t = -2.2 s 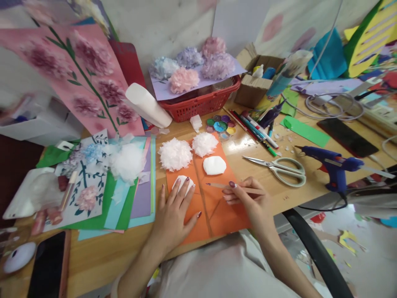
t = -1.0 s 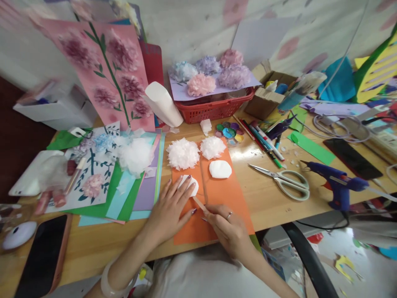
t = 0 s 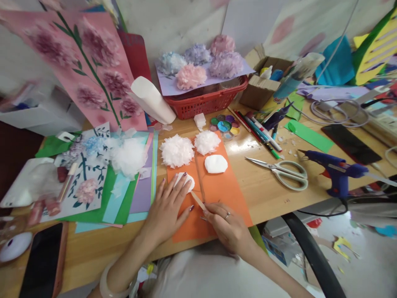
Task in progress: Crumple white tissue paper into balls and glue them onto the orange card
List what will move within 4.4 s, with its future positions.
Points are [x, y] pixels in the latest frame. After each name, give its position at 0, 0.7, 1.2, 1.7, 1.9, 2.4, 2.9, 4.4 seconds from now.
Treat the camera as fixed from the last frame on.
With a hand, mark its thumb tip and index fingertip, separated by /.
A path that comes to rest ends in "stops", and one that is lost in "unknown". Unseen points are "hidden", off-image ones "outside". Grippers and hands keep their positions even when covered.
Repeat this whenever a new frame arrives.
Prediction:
wooden craft stick: [201, 204] [199, 204] [202, 205] [226, 192] [201, 148] [185, 150] [184, 156] [185, 154]
left hand: [189, 204]/[192, 181] [188, 204]/[192, 182] [186, 204]/[192, 181] [187, 203]/[195, 184] [192, 205]/[195, 183] [198, 208]/[195, 184] [202, 211]/[196, 184] [201, 210]/[197, 186]
right hand: [211, 216]/[199, 214] [206, 214]/[197, 214] [210, 217]/[200, 216] [235, 185]/[228, 192] [197, 141]/[201, 156] [177, 142]/[187, 151] [177, 149]/[186, 156] [178, 146]/[187, 155]

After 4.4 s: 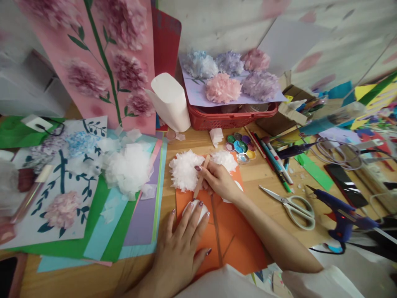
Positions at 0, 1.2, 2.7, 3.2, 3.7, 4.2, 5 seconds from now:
wooden craft stick: [202, 176] [241, 213] [197, 264] [189, 253] [189, 251] [191, 254] [188, 243]
white oval pad: [197, 213] [199, 216] [198, 221] stops
left hand: [211, 245]/[207, 213] [208, 239]/[210, 211] [207, 205]/[220, 191] [214, 202]/[229, 189] [213, 198]/[224, 184] stops
right hand: [195, 166]/[203, 177] [251, 199]/[238, 209] [202, 291]/[191, 260] [194, 269]/[187, 243] [192, 270]/[187, 244] [191, 272]/[186, 246] [188, 264]/[186, 235]

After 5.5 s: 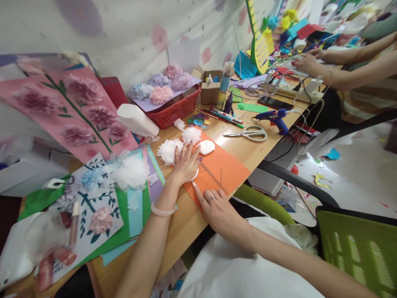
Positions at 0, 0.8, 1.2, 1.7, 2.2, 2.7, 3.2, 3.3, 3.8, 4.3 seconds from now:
wooden craft stick: [197, 190] [197, 190] [215, 189] [239, 144] [230, 139] [227, 144] [226, 148] stops
white oval pad: [194, 173] [194, 173] [194, 173] [194, 173] [194, 173] [191, 171] [188, 170] stops
left hand: [197, 159]/[199, 146] [198, 160]/[199, 147] [205, 160]/[201, 146] [194, 154]/[183, 141] [181, 165]/[174, 159] [194, 175]/[186, 164] [191, 170]/[178, 160] [191, 168]/[178, 159] [191, 168]/[178, 159] [188, 175]/[179, 161]
right hand: [207, 204]/[194, 187] [206, 200]/[194, 186] [229, 200]/[212, 186] [242, 154]/[235, 143] [237, 152]/[228, 146] [234, 159]/[224, 152] [233, 161]/[222, 156] [233, 161]/[222, 156] [232, 162]/[223, 159] [233, 162]/[224, 160]

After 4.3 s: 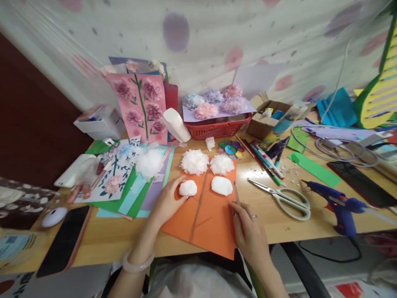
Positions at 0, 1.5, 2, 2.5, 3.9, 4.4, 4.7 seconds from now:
wooden craft stick: [237, 195] [235, 194] [234, 194] [245, 194] [238, 194] [240, 194] [244, 192]
right hand: [236, 215]/[229, 205] [236, 215]/[228, 205] [236, 214]/[227, 205] [240, 214]/[232, 202] [238, 217]/[228, 196] [241, 215]/[232, 197] [242, 211]/[236, 196]

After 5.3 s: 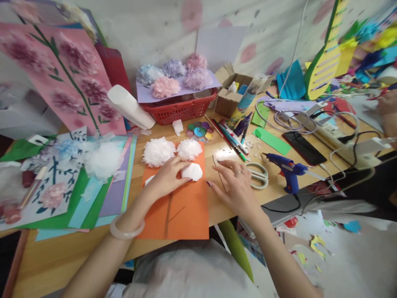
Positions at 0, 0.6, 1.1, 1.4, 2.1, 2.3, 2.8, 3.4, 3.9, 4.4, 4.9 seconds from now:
orange card with white flowers: [173, 195] [173, 195] [173, 195] [167, 194] [162, 193] [162, 193] [162, 192] [163, 194] [164, 194] [165, 196] [168, 195]
white oval pad: [192, 172] [192, 173] [192, 173] [189, 175] [186, 177] [186, 177] [185, 176] [187, 179] [187, 178] [187, 179] [187, 174]
left hand: [190, 176]/[194, 166] [188, 179]/[194, 167] [185, 180]/[191, 168] [180, 180]/[185, 167] [188, 183]/[181, 169] [187, 181]/[183, 176] [187, 192]/[175, 171] [180, 192]/[174, 176] [183, 194]/[179, 180] [166, 192]/[164, 178] [144, 195]/[139, 170]
right hand: [211, 179]/[212, 166] [196, 179]/[194, 170] [196, 180]/[191, 167] [198, 180]/[194, 171] [197, 177]/[194, 174] [195, 176]/[192, 176] [189, 185]/[186, 171] [194, 188]/[193, 175] [193, 188]/[194, 177] [196, 186]/[195, 177] [160, 191]/[151, 170]

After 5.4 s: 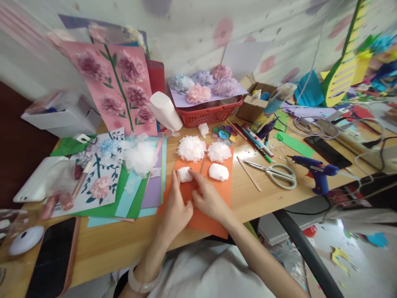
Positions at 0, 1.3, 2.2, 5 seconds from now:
orange card with white flowers: [198, 190] [200, 191] [201, 193] [206, 191]
white oval pad: [184, 175] [188, 185] stops
left hand: [184, 200]/[174, 171] [202, 183]/[211, 157] [180, 195]/[164, 180] unknown
right hand: [196, 193]/[186, 171] [231, 186]/[225, 186] [225, 203]/[229, 184] [200, 123]/[199, 122]

